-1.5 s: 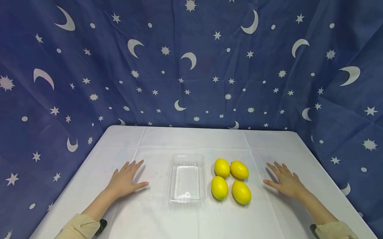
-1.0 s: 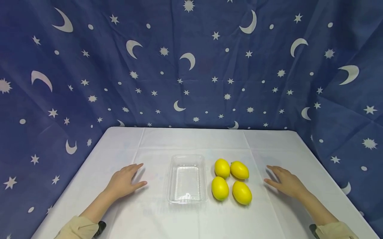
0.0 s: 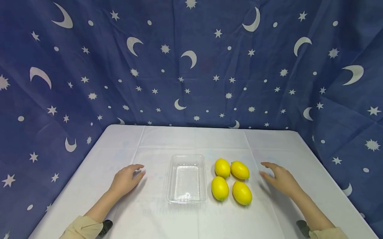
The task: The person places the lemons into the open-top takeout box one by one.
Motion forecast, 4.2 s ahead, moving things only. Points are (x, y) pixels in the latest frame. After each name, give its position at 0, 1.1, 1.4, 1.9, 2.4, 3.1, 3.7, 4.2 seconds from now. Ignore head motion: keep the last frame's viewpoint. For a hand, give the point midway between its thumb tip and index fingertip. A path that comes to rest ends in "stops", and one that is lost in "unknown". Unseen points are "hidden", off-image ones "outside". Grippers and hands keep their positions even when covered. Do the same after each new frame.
yellow lemon: (242, 193) (242, 193) (242, 193) (242, 193) (242, 193) (241, 194) (242, 193) (241, 186)
left hand: (143, 170) (154, 169) (159, 172) (165, 176) (168, 177) stops
right hand: (260, 169) (246, 173) (242, 179) (241, 185) (241, 188) (238, 189) (238, 188) (238, 181)

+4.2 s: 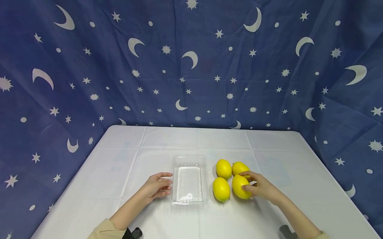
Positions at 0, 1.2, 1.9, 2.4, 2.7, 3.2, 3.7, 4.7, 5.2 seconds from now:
yellow lemon: (242, 187) (222, 170) (207, 163) (196, 160) (192, 160) (186, 167) (184, 168) stops
right hand: (239, 182) (220, 165) (206, 158) (195, 154) (191, 155) (184, 161) (183, 163) (185, 164) (186, 163)

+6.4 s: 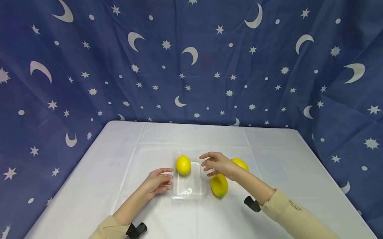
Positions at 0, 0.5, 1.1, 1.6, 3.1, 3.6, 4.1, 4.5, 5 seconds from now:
yellow lemon: (219, 185) (219, 185) (219, 185) (220, 185) (220, 186) (221, 181) (221, 176) (216, 170) (209, 165)
right hand: (201, 161) (210, 167) (221, 172) (220, 176) (217, 179) (219, 175) (219, 170) (215, 163) (208, 158)

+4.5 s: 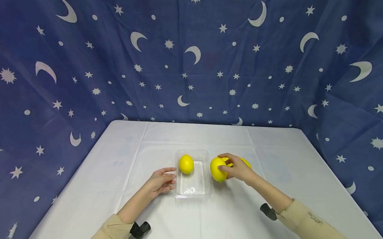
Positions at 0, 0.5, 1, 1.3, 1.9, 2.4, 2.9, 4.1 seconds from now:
yellow lemon: (219, 169) (212, 164) (208, 161) (206, 161) (201, 162) (201, 163) stops
right hand: (218, 162) (211, 157) (207, 154) (204, 154) (197, 156) (196, 158) (194, 161) (204, 157)

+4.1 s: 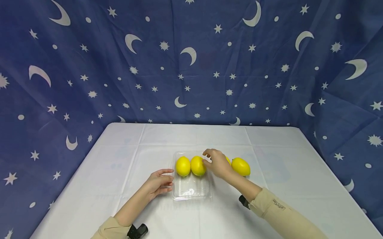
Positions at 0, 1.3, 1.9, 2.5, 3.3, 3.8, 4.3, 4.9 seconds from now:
yellow lemon: (241, 167) (241, 167) (241, 167) (240, 168) (241, 168) (242, 168) (237, 167) (225, 170)
right hand: (202, 158) (230, 156) (239, 155) (235, 161) (238, 162) (239, 161) (236, 160) (225, 162)

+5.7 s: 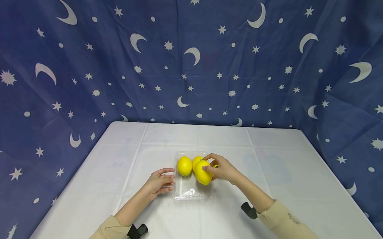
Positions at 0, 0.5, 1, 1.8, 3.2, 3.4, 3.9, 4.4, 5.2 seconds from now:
yellow lemon: (203, 173) (189, 180) (187, 184) (186, 185) (189, 184) stops
yellow lemon: (216, 167) (216, 167) (216, 167) (216, 167) (216, 167) (216, 167) (216, 167) (226, 169) (230, 167)
right hand: (202, 165) (187, 172) (185, 177) (186, 179) (219, 155) (221, 154) (220, 160) (218, 165) (223, 164)

